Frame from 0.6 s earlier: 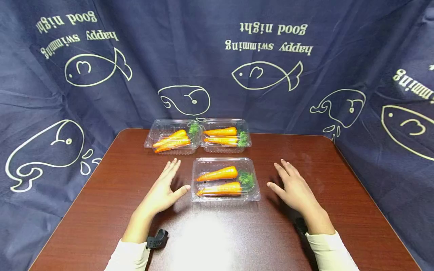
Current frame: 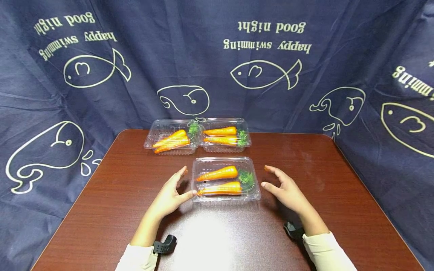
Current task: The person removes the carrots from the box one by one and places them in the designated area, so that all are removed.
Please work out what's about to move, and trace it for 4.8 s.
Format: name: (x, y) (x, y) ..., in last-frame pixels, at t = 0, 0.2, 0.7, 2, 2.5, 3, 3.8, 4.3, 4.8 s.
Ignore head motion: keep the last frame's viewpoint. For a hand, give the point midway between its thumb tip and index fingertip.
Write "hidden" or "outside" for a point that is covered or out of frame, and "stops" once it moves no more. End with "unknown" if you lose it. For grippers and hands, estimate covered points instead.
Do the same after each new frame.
clear plastic clamshell box: (225, 180) (225, 180) (225, 181) (224, 171) stops
orange carrot with green leaves: (221, 174) (221, 174) (221, 174) (221, 166) stops
orange carrot with green leaves: (223, 189) (223, 189) (223, 189) (223, 180) stops
left hand: (195, 180) (197, 182) (200, 187) stops
right hand: (267, 176) (265, 180) (260, 190) (257, 185) stops

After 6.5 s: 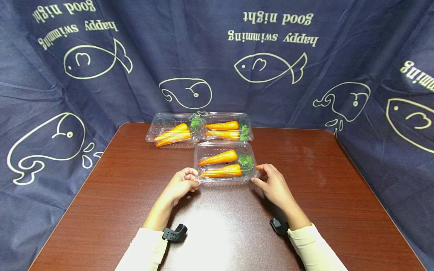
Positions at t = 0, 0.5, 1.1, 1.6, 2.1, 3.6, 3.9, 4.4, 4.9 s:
orange carrot with green leaves: (222, 157) (223, 159) (223, 159) (223, 160) (223, 160) (223, 162) (223, 164) (224, 168) (223, 168)
orange carrot with green leaves: (224, 172) (225, 173) (225, 174) (225, 174) (225, 174) (224, 177) (225, 179) (225, 184) (225, 184)
right hand: (258, 175) (260, 182) (260, 184) (260, 184) (260, 182) (266, 169) (265, 163) (266, 154) (265, 145)

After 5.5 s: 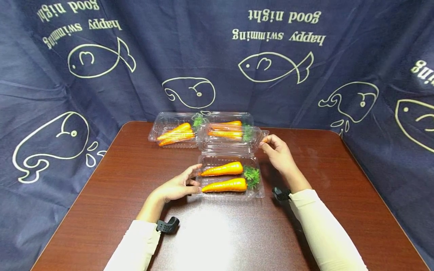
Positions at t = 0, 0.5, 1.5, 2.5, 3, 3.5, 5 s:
clear plastic clamshell box: (231, 166) (230, 167) (230, 178) (230, 188) (232, 189) stops
orange carrot with green leaves: (226, 169) (226, 172) (227, 186) (228, 194) (228, 195) (229, 197) (231, 192)
orange carrot with green leaves: (228, 186) (228, 189) (229, 205) (229, 215) (230, 216) (231, 218) (234, 211)
left hand: (205, 178) (205, 181) (205, 192) (204, 197) (205, 198) (205, 199) (208, 193)
right hand: (265, 144) (264, 144) (263, 154) (264, 165) (265, 166) (265, 168) (257, 159)

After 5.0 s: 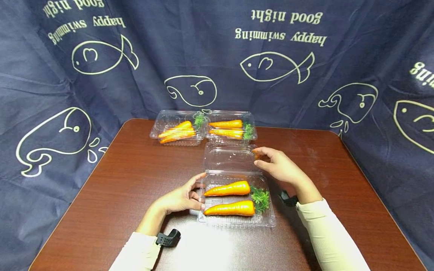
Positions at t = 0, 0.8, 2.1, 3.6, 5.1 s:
orange carrot with green leaves: (231, 189) (231, 189) (230, 191) (230, 180) (249, 159)
right hand: (257, 157) (232, 180) (229, 195) (230, 180) (249, 157)

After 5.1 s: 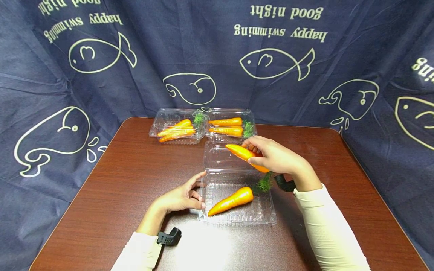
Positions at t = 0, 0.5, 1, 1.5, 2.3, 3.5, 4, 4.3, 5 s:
orange carrot with green leaves: (249, 157) (259, 151) (269, 150) (279, 156) (305, 158) (293, 143) (293, 142) (299, 148) (299, 148)
right hand: (249, 155) (258, 150) (267, 149) (280, 155) (301, 159) (297, 145) stops

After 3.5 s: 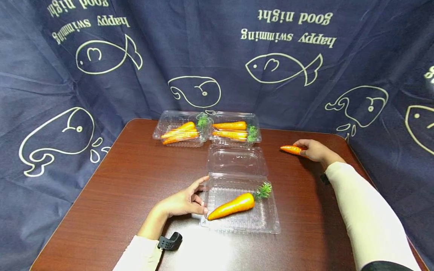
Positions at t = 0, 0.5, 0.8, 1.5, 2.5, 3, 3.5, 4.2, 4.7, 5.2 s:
right hand: (301, 151) (302, 148) (301, 147) (299, 148) (270, 154) (254, 163) (241, 178) (231, 193) (230, 204) (231, 209)

